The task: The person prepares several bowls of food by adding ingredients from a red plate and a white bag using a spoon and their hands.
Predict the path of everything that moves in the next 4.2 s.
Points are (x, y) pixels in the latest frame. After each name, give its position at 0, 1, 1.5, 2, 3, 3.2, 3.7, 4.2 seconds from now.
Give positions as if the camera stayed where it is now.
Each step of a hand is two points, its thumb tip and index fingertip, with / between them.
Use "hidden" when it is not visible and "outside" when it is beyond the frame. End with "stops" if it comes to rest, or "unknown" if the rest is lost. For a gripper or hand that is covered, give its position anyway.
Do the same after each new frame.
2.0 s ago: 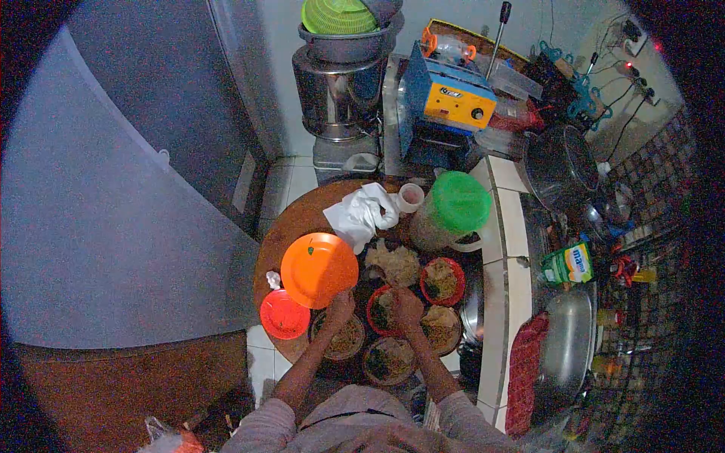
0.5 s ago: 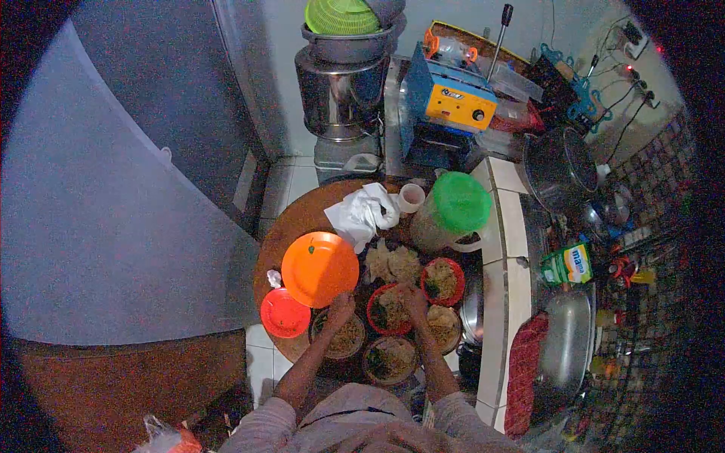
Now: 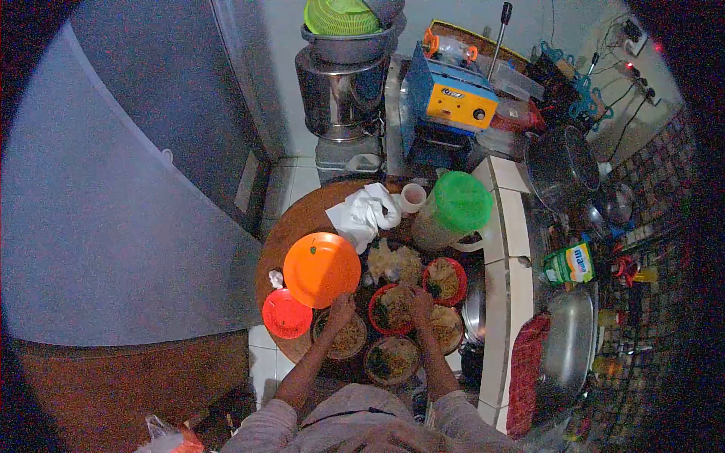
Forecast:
metal serving spoon: (395, 277) (401, 279) (407, 276) (409, 271) (395, 278) (402, 273) (397, 278) (404, 293)
left hand: (352, 296)/(349, 298) (355, 294)/(353, 291) (360, 288)/(356, 288) (357, 290)/(354, 290) (355, 292)/(352, 289) (354, 292)/(352, 289) (359, 292)/(357, 291) (349, 314)/(350, 311)
right hand: (404, 300)/(411, 292) (404, 285)/(405, 287) (413, 288)/(410, 289) (417, 282)/(418, 280) (404, 289)/(408, 285) (409, 290)/(414, 286) (409, 295)/(409, 294) (418, 302)/(422, 298)

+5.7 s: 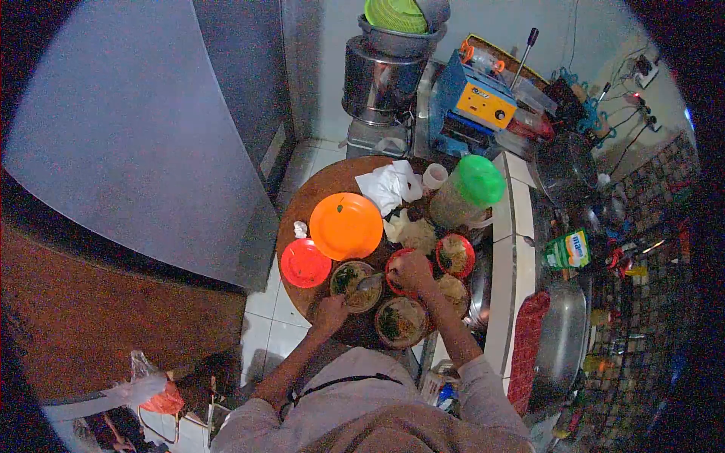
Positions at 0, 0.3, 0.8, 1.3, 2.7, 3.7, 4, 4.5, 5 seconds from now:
metal serving spoon: (373, 281) (374, 282) (361, 270) (360, 271) (403, 234) (402, 231) (404, 228) (402, 233) (397, 239)
metal spoon: (349, 288) (351, 284) (347, 282) (346, 283) (381, 240) (379, 247) (381, 244) stops
left hand: (347, 304)/(343, 302) (351, 298)/(348, 299) (339, 294)/(336, 296) (337, 295)/(334, 296) (372, 253)/(369, 255) (374, 267)/(374, 261) (372, 266)/(373, 260) (373, 261)/(372, 255) (375, 256)/(371, 253)
right hand: (390, 273)/(396, 270) (379, 267)/(383, 262) (364, 254)/(367, 254) (371, 258)/(377, 257) (408, 249)/(415, 247) (408, 238)/(412, 236) (414, 231)/(417, 230) (412, 238)/(417, 234) (410, 240)/(413, 239)

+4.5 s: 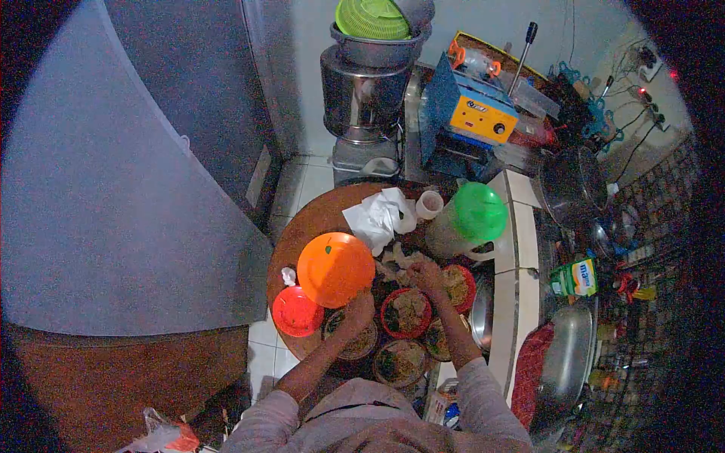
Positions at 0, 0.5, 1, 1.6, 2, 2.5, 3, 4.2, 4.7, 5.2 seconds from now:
metal serving spoon: (397, 267) (392, 273) (406, 281) (383, 311) (366, 325) (367, 323) (372, 322) (365, 319) (362, 317) (367, 321)
metal spoon: (376, 279) (377, 274) (382, 276) (335, 300) (334, 331) stops
pale boiled wonton: hidden (388, 273) (391, 275) (365, 305) (359, 324) stops
left hand: (368, 299)/(367, 292) (370, 294)/(366, 290) (374, 296)/(371, 287) (321, 326)/(324, 307) (322, 344)/(324, 332) (333, 343)/(329, 336) (330, 339)/(328, 337) (328, 349)/(328, 344) (326, 338)/(327, 336) (328, 341)/(327, 340)
right hand: (408, 273)/(413, 267) (406, 273)/(410, 271) (425, 296)/(421, 292) (403, 313)/(400, 311) (382, 329)/(385, 322) (385, 334)/(386, 326) (392, 326)/(397, 319) (383, 324)/(383, 318) (379, 322)/(379, 316) (385, 331)/(388, 323)

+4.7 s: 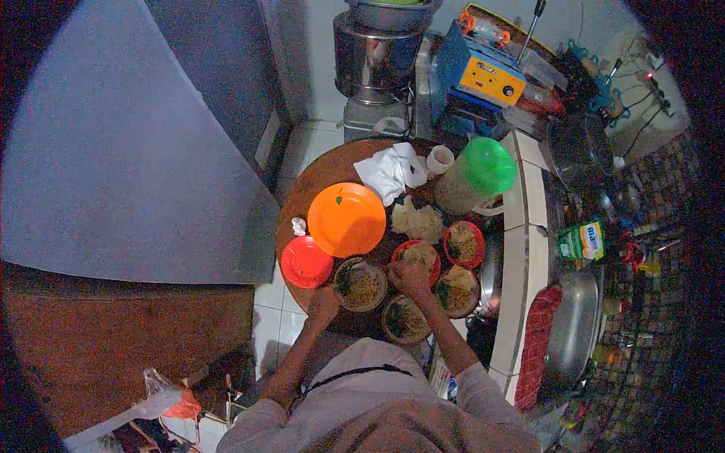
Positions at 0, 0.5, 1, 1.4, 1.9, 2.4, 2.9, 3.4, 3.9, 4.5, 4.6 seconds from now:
metal serving spoon: (373, 267) (377, 272) (375, 274) (374, 274) (372, 268) (376, 265) (375, 269) (378, 269) (425, 235) (431, 231) (431, 233)
metal spoon: (347, 277) (346, 277) (348, 279) (349, 279) (346, 278) (342, 266) (341, 260) (341, 258) (373, 246) (406, 228) (407, 228)
left hand: (335, 290)/(335, 289) (338, 291)/(336, 290) (339, 291)/(337, 292) (338, 292)/(337, 291) (338, 290)/(338, 289) (339, 280)/(338, 272) (326, 283)/(325, 276) (325, 284)/(323, 270) (356, 266)/(357, 257) (394, 246)/(393, 235) (394, 250)/(393, 239)
right hand: (389, 272)/(390, 267) (395, 282)/(398, 275) (392, 280)/(398, 277) (391, 277)/(395, 275) (386, 273)/(392, 272) (394, 271)/(397, 268) (391, 277)/(393, 274) (395, 275)/(399, 273) (434, 248)/(440, 244) (444, 246)/(450, 244) (444, 251)/(451, 251)

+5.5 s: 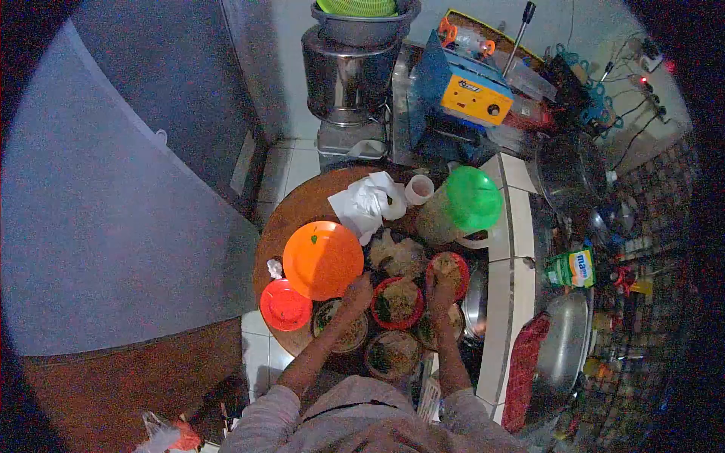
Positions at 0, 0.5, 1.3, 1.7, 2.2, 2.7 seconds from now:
right hand: (429, 274)/(434, 271) (416, 281)/(425, 277) stops

